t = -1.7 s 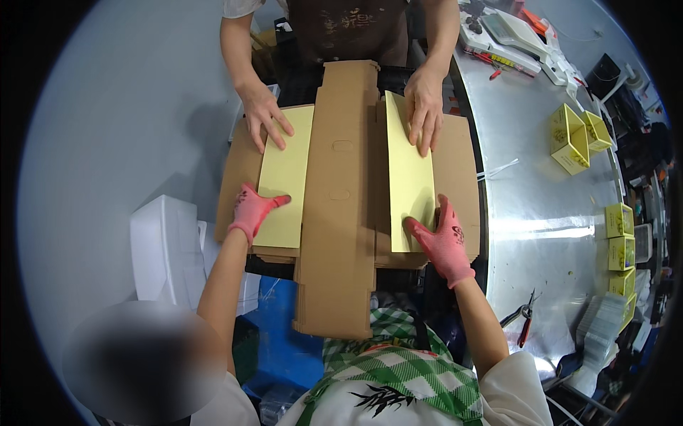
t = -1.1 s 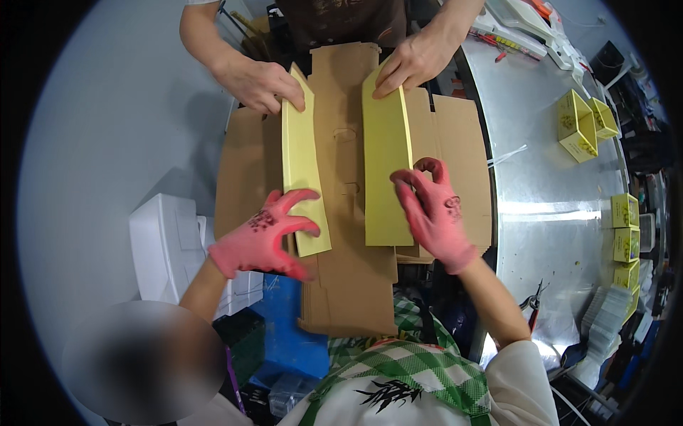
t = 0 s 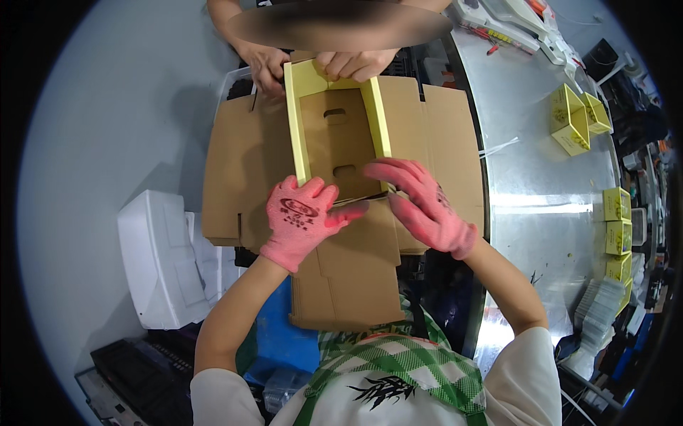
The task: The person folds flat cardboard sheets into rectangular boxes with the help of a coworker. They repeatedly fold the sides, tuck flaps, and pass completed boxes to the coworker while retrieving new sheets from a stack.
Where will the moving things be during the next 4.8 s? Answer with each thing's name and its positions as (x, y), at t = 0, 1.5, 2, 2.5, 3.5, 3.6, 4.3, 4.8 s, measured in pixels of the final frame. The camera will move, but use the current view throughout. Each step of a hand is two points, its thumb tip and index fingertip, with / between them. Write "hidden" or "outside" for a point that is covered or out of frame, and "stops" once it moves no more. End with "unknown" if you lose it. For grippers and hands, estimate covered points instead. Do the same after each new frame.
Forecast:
yellow cardboard box: (339, 138) (345, 136) (342, 160) (343, 159) (343, 153) (337, 153) (335, 144) (352, 140)
left hand: (341, 221)/(329, 195) (339, 225)/(333, 192) (374, 261)/(383, 222) (361, 260)/(392, 231) (293, 216)/(286, 185) (303, 211)/(300, 184) (308, 215)/(302, 176) (264, 176)/(272, 154)
right hand: (385, 219)/(374, 183) (400, 199)/(386, 177) (389, 233)/(400, 171) (384, 214)/(389, 167) (352, 256)/(338, 215) (353, 257)/(333, 219) (371, 247)/(333, 230) (461, 155)/(460, 131)

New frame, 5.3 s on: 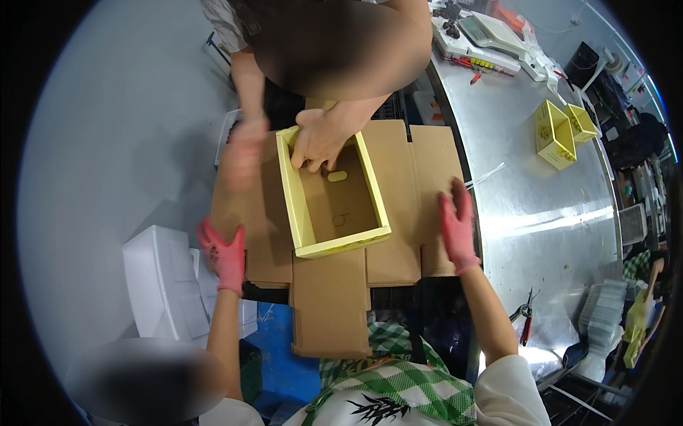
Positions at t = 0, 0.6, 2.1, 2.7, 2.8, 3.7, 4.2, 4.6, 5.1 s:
yellow cardboard box: (333, 211) (327, 213) (325, 213) (337, 216) (339, 216) (345, 193) (357, 189) (345, 190) (350, 196)
left hand: (242, 225)/(209, 215) (228, 241)/(215, 243) (266, 229)/(254, 223) (295, 319)/(320, 280) (295, 317)/(318, 280) (358, 255)/(336, 235) (341, 254)/(348, 228) (329, 236)/(315, 206) (348, 271)/(333, 254)
right hand: (441, 196)/(454, 178) (447, 233)/(466, 220) (399, 226)/(417, 211) (411, 277)/(386, 262) (413, 281)/(387, 265) (395, 284)/(384, 253) (395, 234)/(406, 205) (380, 244)/(369, 196) (400, 254)/(382, 236)

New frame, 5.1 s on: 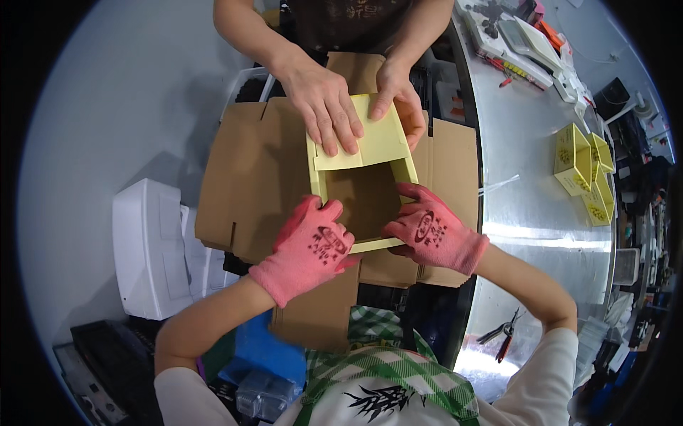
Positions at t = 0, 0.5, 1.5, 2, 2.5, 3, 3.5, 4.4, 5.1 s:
yellow cardboard box: (360, 179) (346, 216) (333, 216) (370, 202) (403, 223) (403, 214) (361, 178) (595, 143) (595, 143)
left hand: (345, 260)/(332, 239) (374, 285)/(383, 252) (367, 273)/(372, 262) (307, 268)/(304, 232) (312, 218)/(317, 197) (280, 204)/(286, 183) (280, 199)/(276, 177) (217, 202)/(200, 198) (266, 203)/(237, 179)
right hand: (402, 250)/(388, 228) (384, 262)/(405, 204) (405, 199)/(419, 175) (346, 280)/(345, 234) (366, 281)/(340, 258) (362, 274)/(340, 252) (348, 254)/(337, 234) (453, 242)/(482, 229) (380, 228)/(391, 220)

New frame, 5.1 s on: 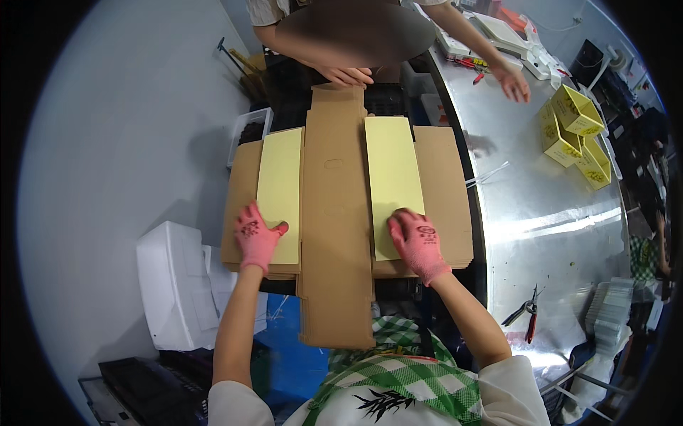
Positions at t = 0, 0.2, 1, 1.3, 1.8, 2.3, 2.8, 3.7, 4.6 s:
yellow cardboard box: (336, 200) (337, 202) (345, 208) (347, 195) (349, 190) (354, 186) (353, 184) (358, 200) (349, 200)
left hand: (285, 226)/(256, 209) (284, 229)/(261, 220) (296, 294)/(320, 262) (329, 249)/(327, 230) (363, 254)/(343, 242) (356, 249)/(343, 234) (347, 233)/(334, 206) (386, 277)/(385, 250) (364, 278)/(395, 261)
right hand: (388, 229)/(398, 222) (401, 223)/(436, 196) (414, 272)/(403, 260) (378, 261)/(387, 235) (383, 260)/(376, 230) (393, 261)/(388, 232) (385, 238)/(380, 192) (392, 251)/(410, 205) (403, 210)/(412, 182)

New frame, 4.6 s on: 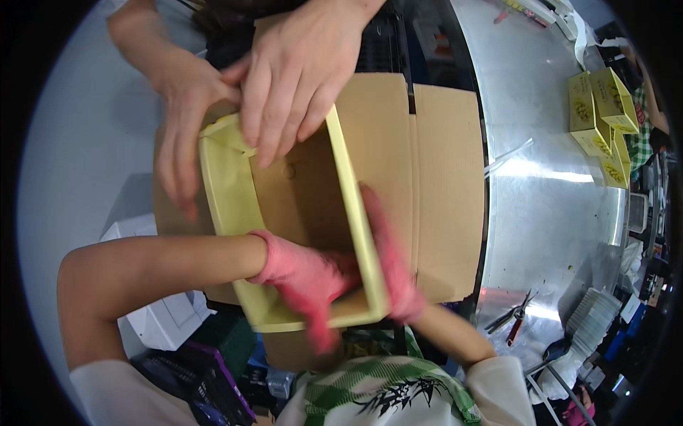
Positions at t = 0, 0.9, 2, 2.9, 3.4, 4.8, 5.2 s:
yellow cardboard box: (297, 213) (396, 183) (585, 130) stops
yellow cardboard box: hidden hidden (283, 224) (270, 227) (280, 207) (276, 232) (291, 204)
left hand: (319, 351)/(365, 292) (269, 281)/(272, 238) (201, 237)/(202, 204) (165, 249)/(149, 248) (225, 242)/(202, 228) (269, 277)/(248, 254) (313, 295)/(297, 258)
right hand: (379, 235)/(396, 180) (331, 332)/(307, 289) (396, 212)/(401, 185) (448, 248)/(491, 215) (345, 254)/(361, 232) (337, 309)/(348, 291) (320, 280)/(334, 265)

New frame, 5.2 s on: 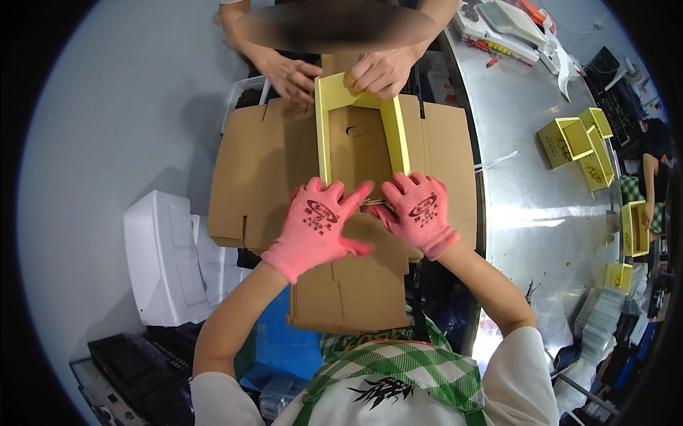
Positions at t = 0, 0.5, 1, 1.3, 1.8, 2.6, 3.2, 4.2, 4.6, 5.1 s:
yellow cardboard box: (361, 149) (359, 147) (355, 144) (357, 147) (357, 152) (356, 165) (357, 138) (360, 144) (368, 154) (354, 148)
left hand: (363, 226)/(358, 188) (360, 210)/(336, 199) (306, 193)/(311, 170) (349, 194)/(342, 165) (345, 227)/(338, 205) (369, 250)/(399, 230) (326, 195)/(327, 160) (293, 173)/(299, 153) (309, 143)/(308, 135) (229, 201)/(197, 198)
right hand: (372, 208)/(384, 196) (409, 292)/(379, 280) (394, 186)/(413, 147) (387, 210)/(383, 157) (387, 224)/(392, 207) (386, 222)/(402, 175) (411, 186)/(404, 135) (350, 220)/(333, 191) (425, 155)/(432, 131) (475, 201)/(498, 195)

